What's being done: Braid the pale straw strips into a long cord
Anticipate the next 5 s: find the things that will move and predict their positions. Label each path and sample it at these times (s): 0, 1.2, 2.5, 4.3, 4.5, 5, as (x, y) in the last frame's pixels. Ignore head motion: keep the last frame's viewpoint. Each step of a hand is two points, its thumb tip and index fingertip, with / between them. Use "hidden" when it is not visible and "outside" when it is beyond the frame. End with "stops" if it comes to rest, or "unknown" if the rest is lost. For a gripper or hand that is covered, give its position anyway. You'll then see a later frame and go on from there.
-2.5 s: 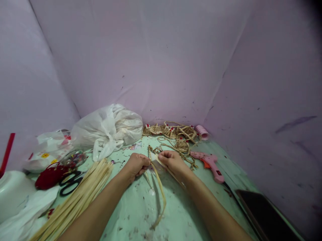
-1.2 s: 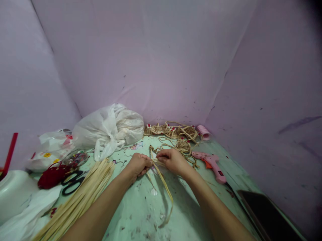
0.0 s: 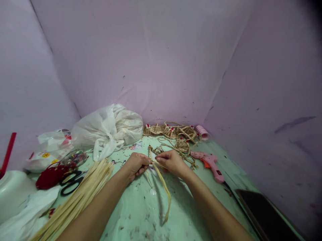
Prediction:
right hand: (157, 159)/(154, 162) (154, 162)/(153, 166) (148, 164)/(151, 163) (153, 166)/(154, 166) stops

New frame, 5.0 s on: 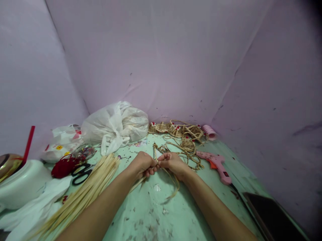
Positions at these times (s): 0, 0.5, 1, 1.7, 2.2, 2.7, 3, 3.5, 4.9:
right hand: (158, 165)/(158, 163) (162, 168)/(161, 170) stops

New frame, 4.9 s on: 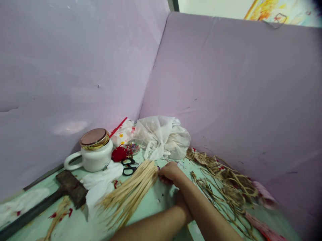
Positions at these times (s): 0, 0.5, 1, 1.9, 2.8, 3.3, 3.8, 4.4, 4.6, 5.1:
single pale straw strip: hidden outside (229, 240) (229, 216) (227, 228) outside outside hidden hidden hidden

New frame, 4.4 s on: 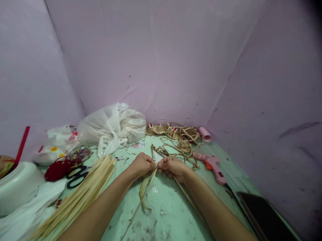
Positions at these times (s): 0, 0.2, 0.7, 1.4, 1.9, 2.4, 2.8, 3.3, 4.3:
left hand: (155, 168)/(155, 170) (155, 169)/(155, 170) (153, 171)/(152, 174) (153, 162)/(155, 166) (156, 172)/(158, 173) stops
right hand: (158, 166)/(159, 167) (158, 166)/(159, 168) (157, 168)/(159, 169) (158, 167)/(160, 169) (158, 172)/(158, 167) (164, 172)/(163, 175) (163, 177)/(158, 181) (158, 171)/(158, 173) (159, 172)/(160, 173)

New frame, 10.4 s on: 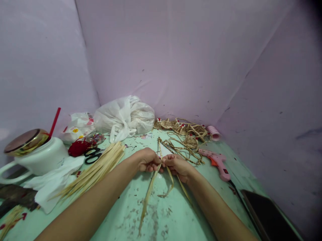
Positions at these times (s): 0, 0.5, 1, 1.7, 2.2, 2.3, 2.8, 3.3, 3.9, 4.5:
left hand: (159, 163)/(162, 166) (161, 165)/(158, 163) (161, 164)/(156, 163) (159, 165)/(155, 163) (156, 167)/(155, 169) (156, 170)/(155, 172) (159, 159)/(157, 166) (158, 169)/(158, 173) (159, 168)/(158, 169) (159, 168)/(158, 168)
right hand: (161, 163)/(164, 165) (164, 164)/(163, 165) (164, 169)/(163, 175) (163, 161)/(164, 162) (161, 165)/(163, 166) (161, 165)/(162, 165) (160, 164)/(163, 166) (162, 167)/(161, 167) (164, 168)/(161, 168) (165, 177)/(162, 181)

